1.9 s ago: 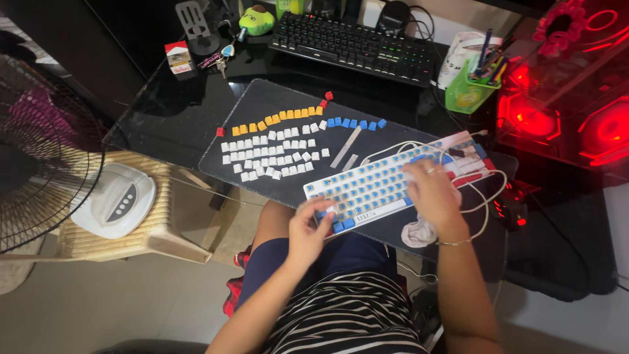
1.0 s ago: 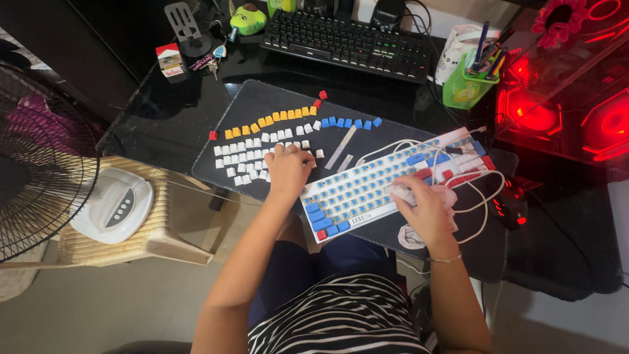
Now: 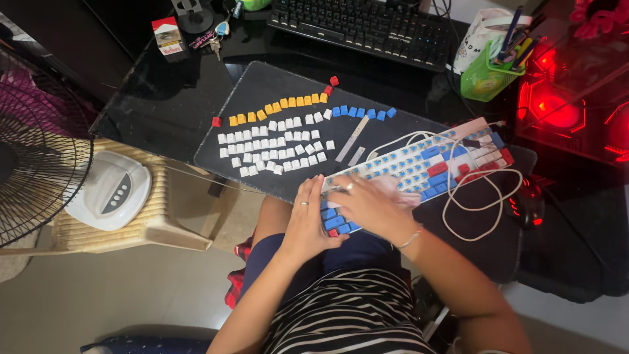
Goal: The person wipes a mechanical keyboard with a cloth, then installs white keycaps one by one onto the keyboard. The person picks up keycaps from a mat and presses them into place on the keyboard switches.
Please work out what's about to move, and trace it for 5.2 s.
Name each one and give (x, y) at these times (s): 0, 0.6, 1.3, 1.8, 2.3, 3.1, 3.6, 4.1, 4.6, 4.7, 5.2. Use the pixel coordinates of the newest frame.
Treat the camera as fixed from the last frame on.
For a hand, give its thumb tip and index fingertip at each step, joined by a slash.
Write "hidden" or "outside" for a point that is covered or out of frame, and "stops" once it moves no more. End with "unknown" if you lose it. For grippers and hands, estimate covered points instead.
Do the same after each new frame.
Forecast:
pale pink cloth: (393, 193) (396, 193) (386, 212) (402, 215) (400, 223) (402, 223) (411, 219) (447, 195) (436, 193) (443, 197) (432, 200)
left hand: (344, 238)/(319, 176) (346, 238)/(322, 177) (348, 239)/(324, 178) (358, 237)/(339, 177) stops
right hand: (340, 210)/(331, 199) (349, 208)/(340, 201) (381, 180)/(379, 177) (361, 202)/(354, 190) (384, 190)/(369, 184) (387, 189)/(378, 183) (408, 198)/(403, 177) (433, 172)/(427, 166) (420, 174)/(408, 168) (431, 170)/(420, 164) (416, 195)/(400, 172)

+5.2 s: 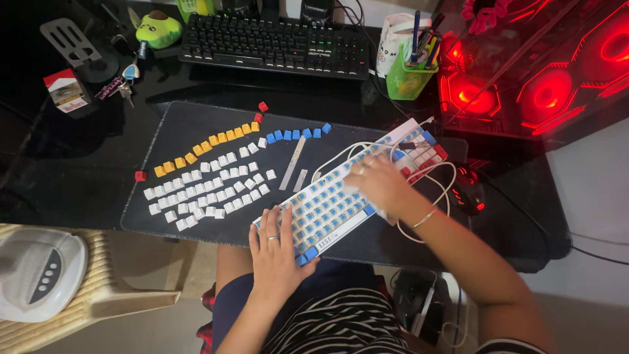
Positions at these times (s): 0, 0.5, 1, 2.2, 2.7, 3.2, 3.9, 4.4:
pale pink cloth: (383, 206) (396, 202) (385, 215) (364, 217) (401, 197) (388, 217) (412, 207) (394, 214)
right hand: (367, 205)/(348, 185) (390, 181)/(381, 170) (349, 210)/(338, 205) (327, 221)/(313, 215) (410, 175)/(404, 163) (370, 198)/(361, 193) (414, 186)/(413, 173) (367, 196)/(364, 189)

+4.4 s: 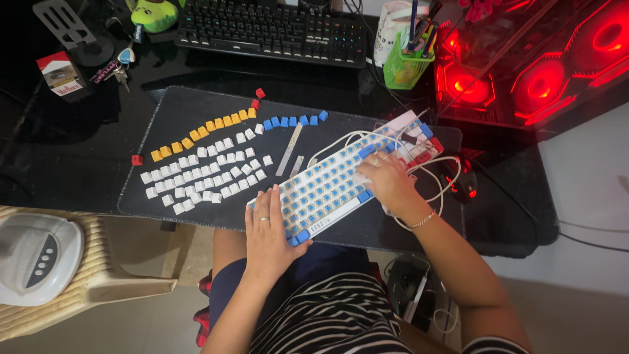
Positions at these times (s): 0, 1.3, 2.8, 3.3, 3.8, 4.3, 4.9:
pale pink cloth: (388, 199) (375, 220) (366, 214) (366, 216) (357, 218) (342, 227) (343, 227)
left hand: (308, 244)/(273, 190) (332, 243)/(307, 204) (317, 210)/(310, 202) (315, 203)/(314, 200) (221, 245)/(202, 221) (294, 250)/(244, 197) (294, 249)/(247, 197)
right hand: (362, 181)/(359, 174) (360, 214)/(346, 200) (353, 198)/(344, 184) (354, 203)/(344, 187) (338, 205)/(325, 192) (303, 232)/(288, 226) (319, 218)/(305, 215)

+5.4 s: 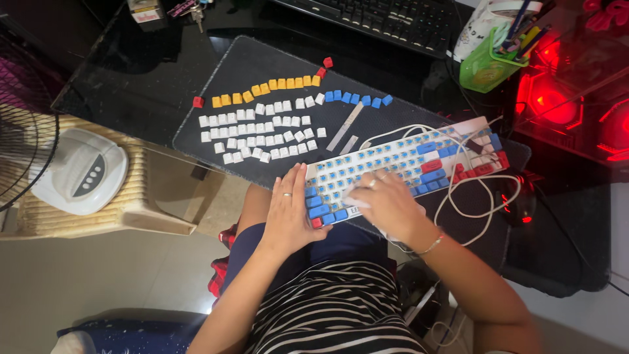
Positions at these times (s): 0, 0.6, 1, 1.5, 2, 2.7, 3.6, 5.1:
pale pink cloth: (389, 216) (416, 212) (418, 215) (410, 214) (414, 214) (410, 215) (339, 216) (464, 149)
left hand: (328, 228)/(301, 165) (327, 227)/(302, 164) (327, 228)/(302, 167) (335, 233)/(311, 164) (331, 227)/(313, 163) (333, 228)/(312, 163) (333, 221)/(309, 161) (354, 223)/(343, 164)
right hand: (360, 205)/(350, 197) (358, 209)/(353, 201) (413, 189)/(409, 184) (405, 201)/(394, 185) (345, 223)/(336, 211) (341, 222)/(335, 208) (324, 226)/(316, 209) (452, 148)/(447, 132)

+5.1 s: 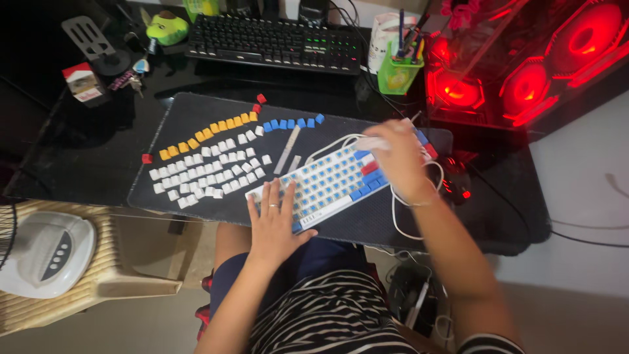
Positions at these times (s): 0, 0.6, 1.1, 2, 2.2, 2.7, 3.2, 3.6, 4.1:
pale pink cloth: (375, 145) (367, 170) (351, 159) (328, 201) (318, 202) (348, 193) (494, 170) (448, 201) (448, 201)
left hand: (315, 233)/(289, 182) (314, 233)/(287, 181) (312, 239)/(273, 185) (293, 244)/(239, 193) (292, 242)/(242, 195) (312, 252)/(275, 192) (345, 251)/(329, 192) (324, 240)/(303, 187) (199, 211)/(184, 198)
right hand: (376, 147)/(367, 135) (317, 168)/(315, 159) (319, 148)/(317, 138) (268, 227)/(259, 221) (283, 245)/(269, 238) (375, 190)/(369, 184) (450, 166)/(456, 148) (358, 202)/(351, 176) (249, 184)/(240, 180)

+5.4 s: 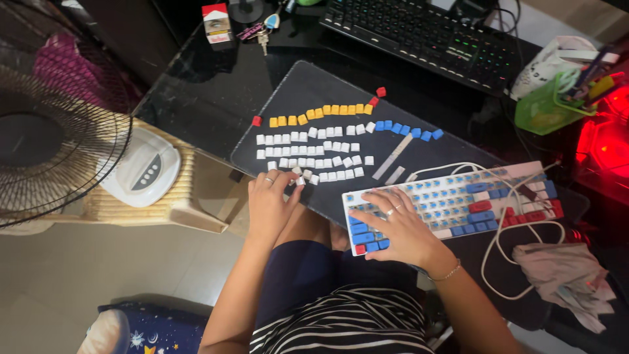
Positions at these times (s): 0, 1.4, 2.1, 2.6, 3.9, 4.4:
white keycap: (299, 180) (372, 224) (372, 224) (372, 224) hidden hidden
white keycap: (298, 185) (298, 185) (298, 185) (290, 188) (391, 225) hidden
left hand: (301, 188)/(296, 179) (370, 234)/(371, 219) (367, 234)/(370, 224) (310, 203)/(307, 192) (380, 234)/(380, 218) (376, 239)/(380, 221)
right hand: (370, 258)/(351, 212) (381, 235)/(376, 225) (376, 234)/(376, 224) (380, 228)/(377, 219) (394, 235)/(389, 225) (389, 241)/(385, 226)

